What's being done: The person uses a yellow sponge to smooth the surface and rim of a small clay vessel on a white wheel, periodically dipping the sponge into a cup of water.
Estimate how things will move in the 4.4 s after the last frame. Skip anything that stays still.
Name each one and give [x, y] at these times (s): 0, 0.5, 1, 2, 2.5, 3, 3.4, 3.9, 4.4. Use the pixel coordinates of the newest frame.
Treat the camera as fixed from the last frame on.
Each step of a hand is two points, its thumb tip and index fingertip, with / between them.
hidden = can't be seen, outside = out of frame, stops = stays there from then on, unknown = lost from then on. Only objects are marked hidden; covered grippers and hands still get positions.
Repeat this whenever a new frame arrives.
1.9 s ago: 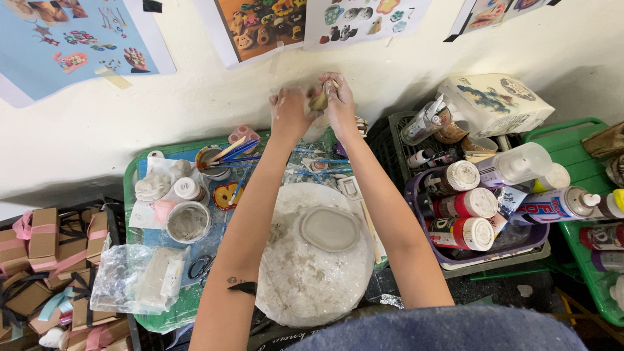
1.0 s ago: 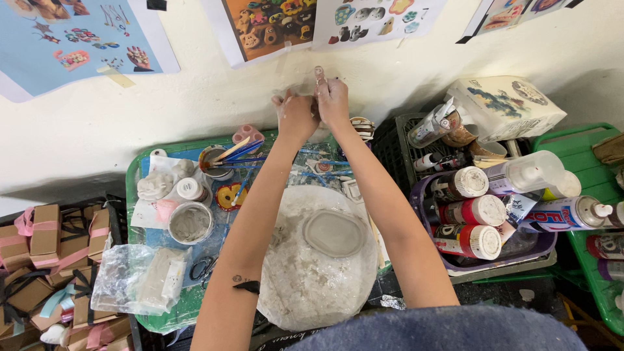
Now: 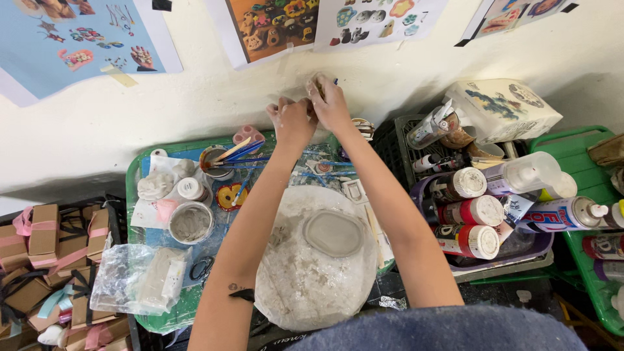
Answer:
yellow sponge: [319, 89] [323, 102] [249, 212] [224, 250] [237, 235] [251, 224] [305, 254] [320, 230] [318, 234]
oval grey clay vessel: [333, 233] [333, 233] [333, 233] [333, 233] [333, 233] [333, 233] [313, 228] [310, 235] [316, 236]
round white pottery wheel: [311, 256] [311, 256] [311, 256] [311, 256] [311, 256] [309, 263] [303, 268] stops
left hand: [314, 114]/[310, 109] [315, 120]/[307, 110] [252, 234]/[242, 219] [228, 270]/[217, 263] [245, 259]/[238, 245] [259, 251]/[249, 237] [289, 262]/[291, 246] [312, 271]/[285, 222] [303, 268]/[306, 208]
right hand: [310, 84]/[314, 88] [332, 107]/[335, 82] [307, 206]/[313, 204] [284, 257]/[266, 249] [284, 254]/[271, 246] [275, 268]/[272, 254] [316, 266]/[303, 237] [322, 238]/[313, 222] [316, 237]/[318, 229]

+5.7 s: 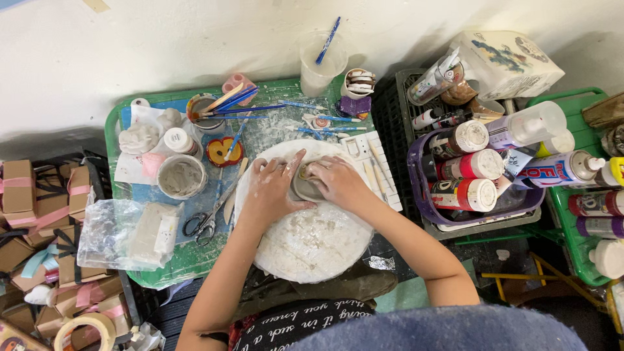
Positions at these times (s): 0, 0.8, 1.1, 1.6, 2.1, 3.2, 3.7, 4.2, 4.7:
yellow sponge: [310, 173] [318, 185] [343, 174] [302, 170] [286, 197] [316, 172] [320, 156] [344, 157] [310, 169]
oval grey clay vessel: [314, 181] [318, 181] [317, 180] [284, 189] [276, 188] [281, 187] [289, 184] [299, 177] [294, 186]
left hand: [312, 209]/[302, 149] [314, 209]/[298, 151] [314, 209]/[290, 149] [278, 221]/[272, 166] [276, 219]/[268, 171] [297, 214]/[268, 163] [306, 206]/[264, 163] [320, 184]/[282, 132] [312, 209]/[272, 149]
right hand: [315, 184]/[311, 175] [318, 192]/[317, 186] [338, 178]/[342, 168] [295, 163]/[300, 155] [284, 203]/[282, 197] [315, 176]/[313, 168] [316, 158]/[314, 152] [338, 160]/[341, 151] [316, 178]/[315, 172]

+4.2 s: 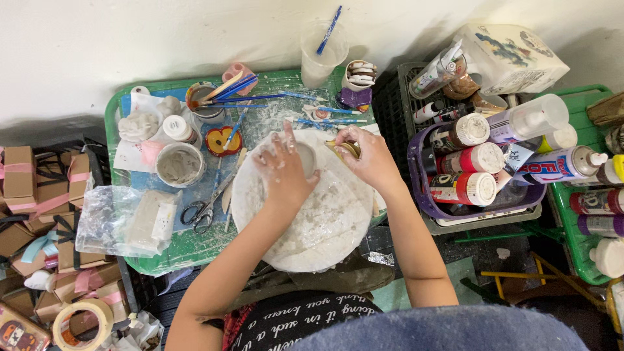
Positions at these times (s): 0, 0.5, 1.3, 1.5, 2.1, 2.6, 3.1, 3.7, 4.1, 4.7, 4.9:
yellow sponge: [344, 147] [310, 160] [318, 191] [318, 212] [313, 200] [307, 158] [311, 206] [283, 155] [309, 186] [328, 152] [330, 166]
oval grey clay vessel: [297, 164] [291, 171] [288, 174] [288, 175] [284, 173] [285, 174] [277, 182] stops
left hand: [320, 175]/[283, 122] [311, 199]/[272, 138] [305, 218]/[302, 178] [303, 224]/[301, 186] [292, 217]/[281, 161] [293, 215]/[274, 154] [285, 226]/[254, 163] [274, 224]/[245, 159] [273, 222]/[245, 154] [293, 165]/[294, 160] [280, 160]/[283, 155]
right hand: [338, 150]/[341, 141] [316, 169]/[315, 162] [312, 190]/[314, 184] [314, 199]/[316, 192] [310, 186]/[313, 178] [310, 165]/[310, 153] [308, 214]/[306, 202] [300, 164]/[287, 154] [314, 190]/[304, 184] [328, 134]/[332, 122] [329, 148]/[333, 136]

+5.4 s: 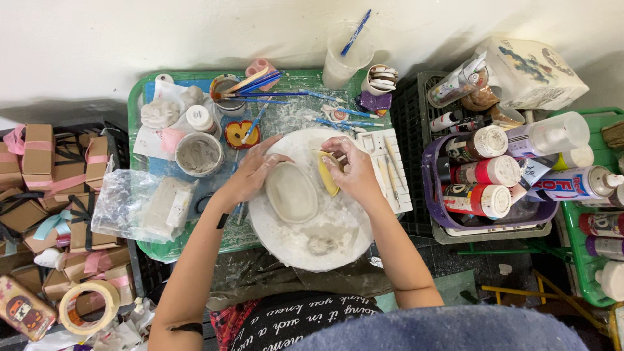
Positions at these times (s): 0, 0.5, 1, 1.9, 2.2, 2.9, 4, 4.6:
yellow sponge: [328, 173] [353, 182] [294, 219] [305, 215] [333, 215] [326, 214] [319, 232] [296, 227]
oval grey clay vessel: [291, 192] [306, 224] [302, 238] stops
round white pottery wheel: [314, 200] [320, 202] [309, 211] stops
left hand: [275, 161]/[290, 163] [272, 204]/[284, 189] [266, 218]/[275, 201] [269, 222]/[282, 207] [270, 233]/[280, 217] [304, 262]/[287, 216] [304, 262]/[286, 213] [299, 263]/[289, 212]
right hand: [324, 160]/[327, 146] [349, 173]/[353, 154] [311, 238]/[294, 226] [315, 221]/[306, 207] [325, 207]/[325, 197] [336, 221]/[324, 213] [314, 236]/[307, 224] [311, 241]/[300, 229]

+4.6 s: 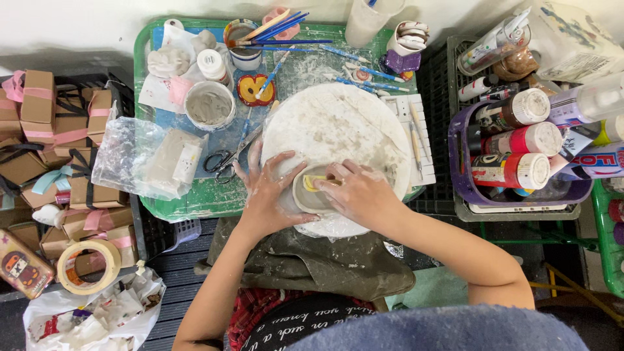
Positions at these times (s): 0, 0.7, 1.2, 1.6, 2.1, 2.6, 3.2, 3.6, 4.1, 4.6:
yellow sponge: [315, 182] [300, 174] [312, 167] [301, 162] [308, 160] [334, 177] [297, 185] [325, 172] [311, 189] hidden
left hand: [314, 222]/[307, 167] [310, 220]/[302, 171] [306, 221]/[283, 164] [302, 221]/[277, 159] [301, 220]/[285, 167] [304, 210]/[285, 182] [295, 212]/[286, 175] [294, 212]/[287, 178] [294, 210]/[287, 180] [293, 206]/[271, 184]
right hand: [330, 199]/[319, 184] [300, 184]/[302, 170] [311, 172]/[310, 161] [306, 174]/[297, 167] [314, 173]/[310, 161] [333, 184]/[330, 169] [300, 192]/[300, 184] [325, 178]/[326, 171] [306, 194]/[309, 188] [291, 199]/[283, 188]

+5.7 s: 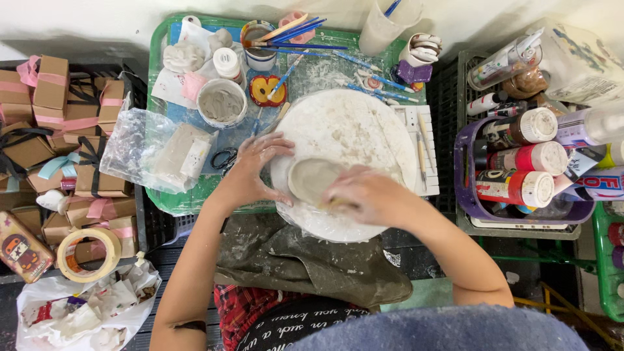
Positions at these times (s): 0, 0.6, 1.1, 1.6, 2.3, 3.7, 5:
yellow sponge: [336, 203] [379, 167] [395, 161] [405, 167] [398, 171] [392, 175] hidden
oval grey clay vessel: [320, 182] [325, 181] [344, 196] [349, 195] [349, 192] [341, 193] [341, 193]
left hand: [292, 206]/[292, 156] [322, 202]/[310, 149] [310, 243]/[308, 190] [317, 225]/[327, 180] [291, 260]/[323, 216] [287, 233]/[312, 202] [290, 182]/[312, 176]
right hand: [337, 210]/[327, 198] [378, 154]/[381, 139] [404, 141]/[411, 131] [421, 154]/[437, 151] [412, 158]/[425, 155] [403, 165]/[415, 161] [328, 194]/[311, 185]

